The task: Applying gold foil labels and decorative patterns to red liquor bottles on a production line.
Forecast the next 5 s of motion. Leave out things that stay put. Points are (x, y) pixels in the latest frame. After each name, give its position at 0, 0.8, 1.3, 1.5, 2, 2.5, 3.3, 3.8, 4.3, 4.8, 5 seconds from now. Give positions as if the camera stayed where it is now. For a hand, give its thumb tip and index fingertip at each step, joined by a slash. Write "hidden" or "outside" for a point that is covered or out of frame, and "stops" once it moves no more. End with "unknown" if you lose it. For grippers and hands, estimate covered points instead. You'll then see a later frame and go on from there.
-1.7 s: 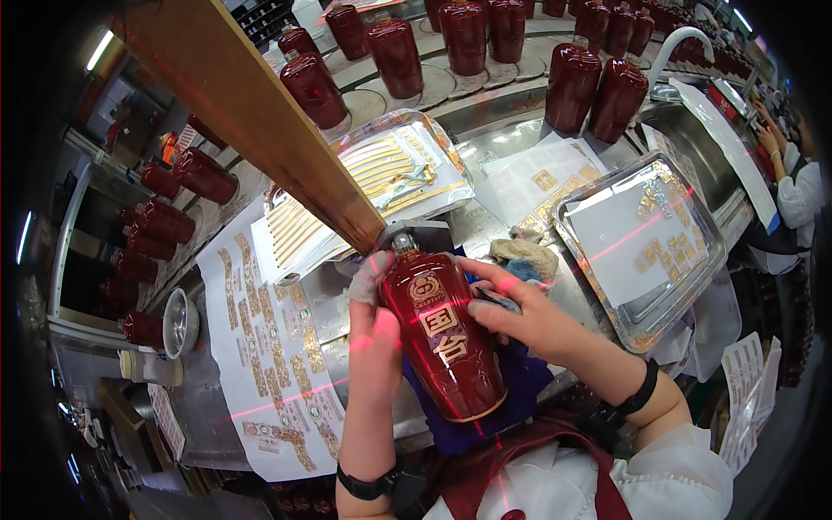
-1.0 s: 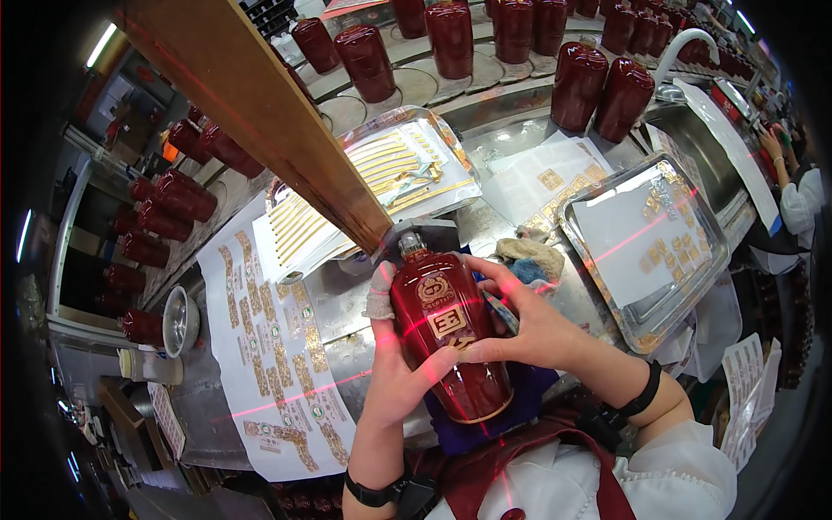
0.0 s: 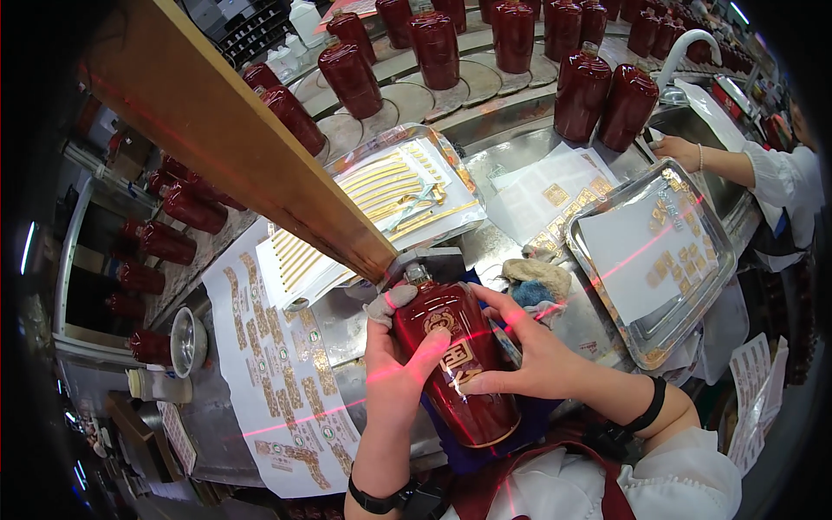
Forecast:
small blue scraper: (504, 341) (468, 351) (502, 293) (462, 277) (477, 323) (483, 322) (529, 337) (486, 365) (459, 331) (539, 353) (499, 323)
left hand: (441, 333)/(411, 291) (427, 305)/(413, 289) (453, 335)/(416, 284) (452, 334)/(418, 284) (412, 330)/(406, 281) (469, 368)/(383, 289) (468, 368)/(384, 302) (477, 376)/(393, 305) (472, 379)/(390, 300) (462, 380)/(385, 293) (441, 348)/(379, 290)
right hand: (467, 390)/(472, 286) (480, 350)/(482, 342) (481, 310)/(471, 279) (451, 305)/(445, 275) (469, 326)/(454, 314) (471, 338)/(465, 314) (505, 353)/(509, 327) (478, 373)/(464, 355) (453, 343)/(437, 333) (517, 372)/(540, 344) (466, 368)/(474, 278)

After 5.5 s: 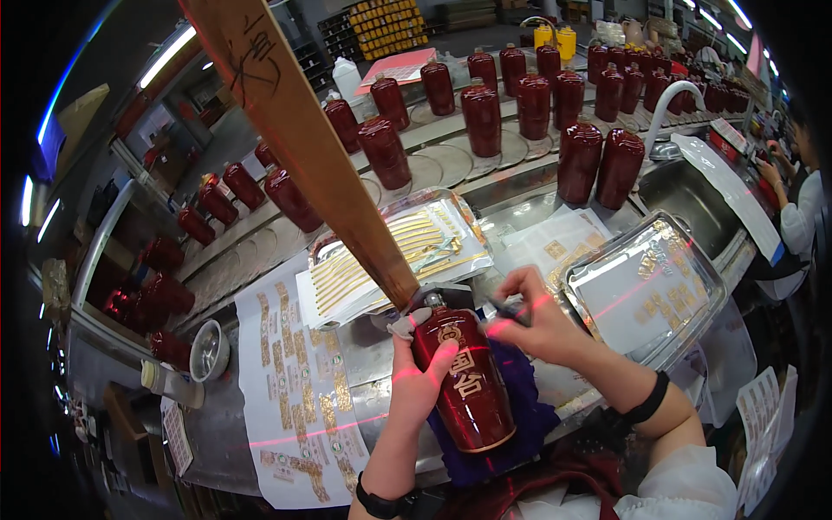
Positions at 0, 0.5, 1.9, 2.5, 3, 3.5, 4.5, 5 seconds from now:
small blue scraper: (511, 311) (475, 320) (502, 419) (388, 425) (575, 424) (540, 378) (541, 365) (524, 378)
gold patterned label strip with green emblem: (290, 465) (290, 465) (253, 435) (337, 456) (501, 458) (476, 408) stops
left hand: (454, 345)/(426, 310) (478, 354)/(439, 308) (213, 421)/(208, 417) (240, 455)/(229, 426) (444, 465)/(401, 426) (430, 418)/(405, 397) (433, 412)/(405, 394) (481, 438)/(432, 363)
right hand: (481, 329)/(493, 287) (464, 330)/(455, 309) (498, 421)/(490, 414) (369, 460)/(357, 426) (538, 449)/(546, 433) (507, 400)/(514, 388) (512, 391)/(517, 371) (499, 427)/(496, 337)

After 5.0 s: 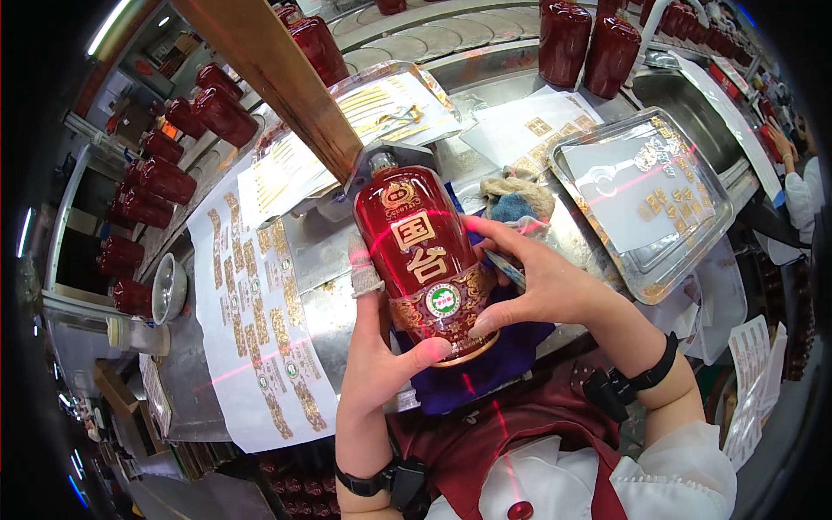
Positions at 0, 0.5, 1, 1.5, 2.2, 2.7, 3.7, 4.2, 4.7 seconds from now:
small blue scraper: (507, 269) (508, 268) (503, 268) (515, 247) (477, 277) (489, 354) (487, 341) (463, 396) (483, 340)
gold patterned label strip with green emblem: (443, 303) (442, 302) (443, 303) (443, 301) (446, 302) (445, 299) (445, 297) (455, 288) (445, 293)
left hand: (452, 348)/(388, 252) (432, 351)/(380, 254) (449, 346)/(390, 256) (459, 340)/(389, 254) (434, 336)/(373, 244) (416, 330)/(368, 240) (444, 353)/(361, 241) (403, 278)/(402, 245) (398, 295)/(370, 247)
right hand: (477, 335)/(469, 218) (486, 335)/(462, 224) (485, 336)/(462, 224) (487, 294)/(484, 212) (477, 288)/(458, 265) (518, 353)/(502, 358) (515, 339)/(486, 333) (487, 377)/(467, 375) (463, 305)/(468, 212)

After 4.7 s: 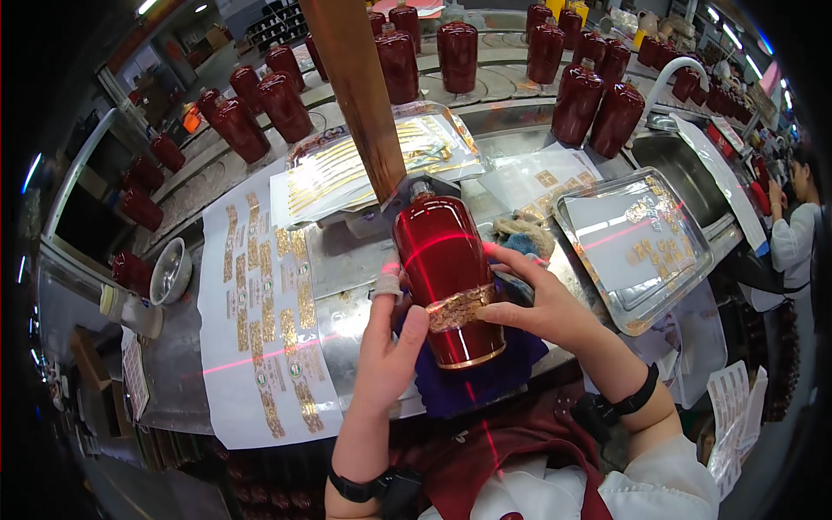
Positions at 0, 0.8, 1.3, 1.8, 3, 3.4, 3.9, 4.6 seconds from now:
red liquor bottle with gold characters: (449, 277) (449, 279) (451, 278) (451, 277) (416, 253) (436, 261) (444, 279) (444, 277)
small blue scraper: (493, 347) (514, 286) (534, 251) (452, 310) (455, 297) (471, 300) (491, 305) (514, 341)
left hand: (422, 303)/(396, 262) (448, 321)/(419, 270) (452, 325)/(436, 279) (453, 329)/(433, 277) (406, 312)/(404, 300) (440, 293)/(394, 239) (462, 328)/(406, 258) (448, 303)/(418, 260)
right hand: (476, 318)/(484, 242) (478, 324)/(484, 245) (504, 271)/(523, 216) (455, 312)/(440, 294) (451, 305)/(447, 277) (476, 354)/(470, 342) (483, 320)/(474, 292) (512, 345)/(504, 321)

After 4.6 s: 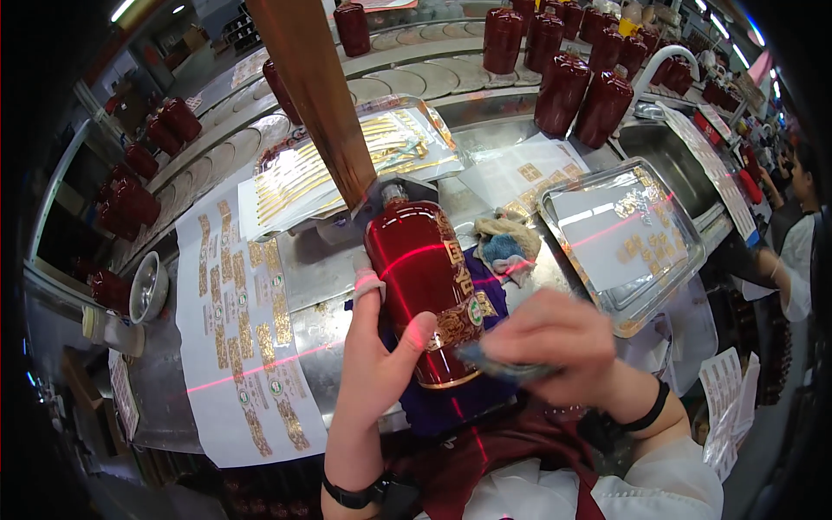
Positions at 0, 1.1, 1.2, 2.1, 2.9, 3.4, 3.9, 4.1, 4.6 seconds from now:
small blue scraper: (501, 361) (455, 421) (488, 416) (477, 387) (523, 340) (499, 293) (496, 292) (494, 292) (491, 309)
gold patterned label strip with green emblem: (458, 322) (453, 322) (455, 322) (431, 328) (431, 320) (428, 330) (439, 322) (439, 324) (430, 329)
left hand: (428, 317)/(394, 270) (441, 354)/(392, 280) (456, 367)/(396, 292) (430, 327)/(376, 269) (401, 285)/(373, 247) (401, 287)/(361, 231) (440, 294)/(400, 238) (446, 300)/(393, 243) (433, 336)/(377, 258)
right hand: (498, 363)/(488, 343) (478, 406)/(459, 401) (502, 412)/(485, 406) (497, 369)/(474, 371) (492, 360)/(496, 300) (471, 306)/(471, 249) (461, 307)/(462, 246) (455, 309)/(458, 248) (451, 337)/(465, 253)

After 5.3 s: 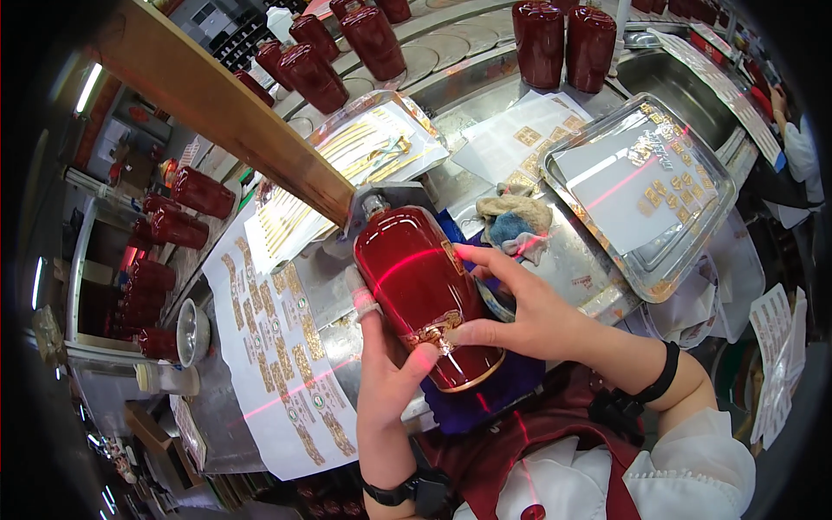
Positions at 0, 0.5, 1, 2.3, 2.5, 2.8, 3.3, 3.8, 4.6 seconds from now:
small blue scraper: (495, 302) (507, 270) (463, 361) (434, 343) (426, 362) (514, 345) (459, 328) (518, 354) (500, 328)
gold patterned label strip with green emblem: (435, 334) (443, 331) (447, 328) (423, 342) (422, 344) (459, 326) (431, 339) (453, 327) (452, 319)
left hand: (432, 347)/(380, 271) (420, 323)/(379, 265) (426, 313)/(389, 267) (368, 325)/(389, 267) (363, 336)/(386, 276) (428, 323)/(389, 277) (465, 345)/(403, 279) (445, 313)/(386, 270) (421, 299)/(376, 263)
right hand: (457, 338)/(458, 246) (484, 310)/(483, 234) (486, 359)/(478, 357) (442, 338)/(406, 329) (465, 363)/(438, 368) (524, 342)/(499, 335) (458, 331)/(430, 318) (513, 355)/(489, 350) (497, 344)/(491, 318)

